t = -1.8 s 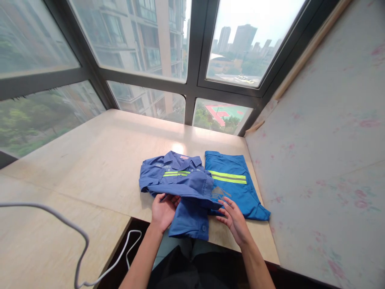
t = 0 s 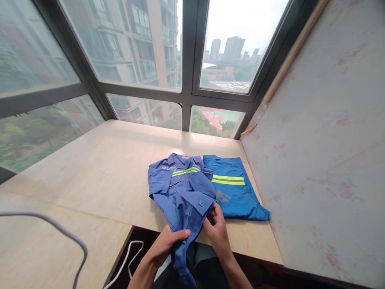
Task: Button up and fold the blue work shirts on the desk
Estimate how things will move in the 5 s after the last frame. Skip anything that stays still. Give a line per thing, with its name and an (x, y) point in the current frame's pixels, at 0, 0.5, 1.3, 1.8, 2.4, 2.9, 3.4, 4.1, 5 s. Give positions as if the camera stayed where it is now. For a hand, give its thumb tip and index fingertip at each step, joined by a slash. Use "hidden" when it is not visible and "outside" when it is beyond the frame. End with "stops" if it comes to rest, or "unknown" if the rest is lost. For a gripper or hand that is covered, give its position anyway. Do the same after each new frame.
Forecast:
left hand: (188, 232)/(187, 220) (186, 227)/(185, 211) (170, 210)/(170, 207) (166, 207)/(159, 204) (203, 205)/(198, 196) (198, 195)/(198, 195) (207, 194)/(210, 194) (211, 198)/(213, 197) (201, 207)/(204, 205)
right hand: (202, 213)/(205, 199) (202, 224)/(195, 214) (198, 227)/(200, 232) (204, 207)/(200, 207) (205, 198)/(203, 195) (206, 192)/(204, 190) (210, 198)/(207, 190) (216, 198)/(216, 197) (205, 213)/(205, 202)

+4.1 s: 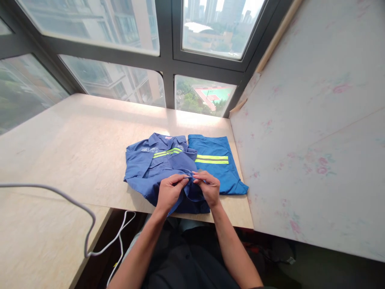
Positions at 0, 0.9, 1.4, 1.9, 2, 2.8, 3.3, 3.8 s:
purple-blue work shirt with yellow stripes: (165, 169) (152, 175) (154, 177) (153, 176) (153, 175) (156, 170) stops
left hand: (189, 179)/(191, 178) (175, 189)/(180, 186) (179, 194)/(184, 193) (180, 193)/(185, 192) (181, 192)/(185, 191) (178, 185)/(179, 183) (178, 185)/(178, 179) (178, 185)/(181, 181)
right hand: (194, 179)/(194, 178) (181, 194)/(181, 183) (196, 195)/(191, 187) (191, 196)/(186, 189) (191, 195)/(187, 187) (184, 186)/(183, 185) stops

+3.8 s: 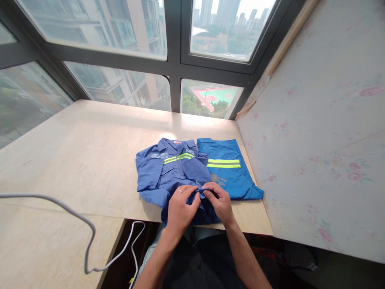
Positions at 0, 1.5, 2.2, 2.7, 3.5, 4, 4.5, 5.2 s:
left hand: (197, 193)/(200, 188) (199, 196)/(201, 194) (197, 195)/(201, 194) (199, 195)/(203, 194) (204, 201)/(206, 192) (197, 197)/(200, 184) (197, 197)/(200, 186) (202, 200)/(199, 185)
right hand: (205, 191)/(202, 191) (205, 193)/(202, 194) (205, 194)/(203, 198) (207, 191)/(206, 199) (206, 193)/(206, 200) (204, 192)/(203, 198) (203, 194)/(203, 199) (204, 197)/(199, 199)

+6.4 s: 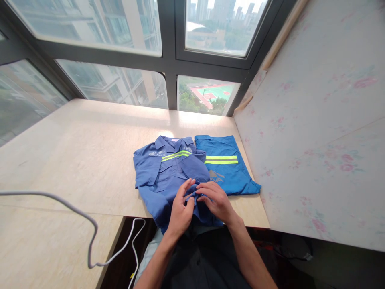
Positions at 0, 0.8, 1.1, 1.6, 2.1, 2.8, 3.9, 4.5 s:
left hand: (194, 197)/(192, 180) (192, 194)/(191, 180) (195, 192)/(195, 180) (205, 193)/(201, 190) (202, 192)/(205, 192) (202, 193)/(206, 191) (197, 196)/(198, 190) (201, 197)/(203, 194)
right hand: (199, 197)/(194, 193) (197, 193)/(193, 188) (205, 190)/(200, 185) (207, 191)/(200, 188) (207, 191)/(202, 186) (207, 190)/(201, 189) (202, 196)/(196, 193) (207, 196)/(203, 195)

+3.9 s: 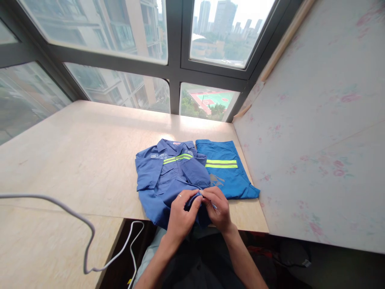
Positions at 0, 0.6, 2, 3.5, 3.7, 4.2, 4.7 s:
purple-blue work shirt with yellow stripes: (174, 181) (174, 181) (176, 180) (181, 181) (181, 181) (183, 184) (181, 185)
left hand: (199, 198)/(200, 193) (204, 199)/(206, 196) (193, 193)/(196, 193) (198, 195)/(197, 195) (200, 196)/(199, 196) (176, 195)/(173, 199) (194, 204)/(183, 192)
right hand: (204, 198)/(199, 194) (209, 199)/(205, 197) (205, 198)/(198, 202) (201, 201)/(201, 196) (204, 201)/(202, 200) (221, 193)/(218, 192) (218, 201)/(216, 200)

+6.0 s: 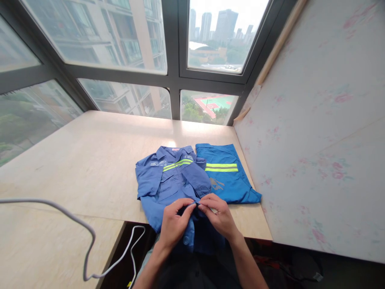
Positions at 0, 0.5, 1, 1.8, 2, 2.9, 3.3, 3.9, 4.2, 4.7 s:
purple-blue work shirt with yellow stripes: (175, 189) (174, 192) (176, 195) (174, 195) (173, 194) (170, 198) (171, 201) (174, 205) (173, 205) (176, 197)
left hand: (194, 205)/(196, 206) (192, 203)/(192, 204) (173, 197)/(171, 200) (183, 201)/(184, 200) (184, 205)/(189, 203) (189, 212)/(187, 202) (188, 208)/(192, 210) (163, 198)/(164, 200) (148, 193)/(148, 195) (150, 177)/(153, 177)
right hand: (200, 205)/(196, 207) (199, 202)/(197, 209) (214, 193)/(211, 198) (215, 199)/(212, 191) (206, 208)/(196, 196) (191, 195)/(194, 201) (191, 208)/(189, 204) (211, 196)/(209, 200) (212, 192)/(210, 198) (210, 178)/(207, 180)

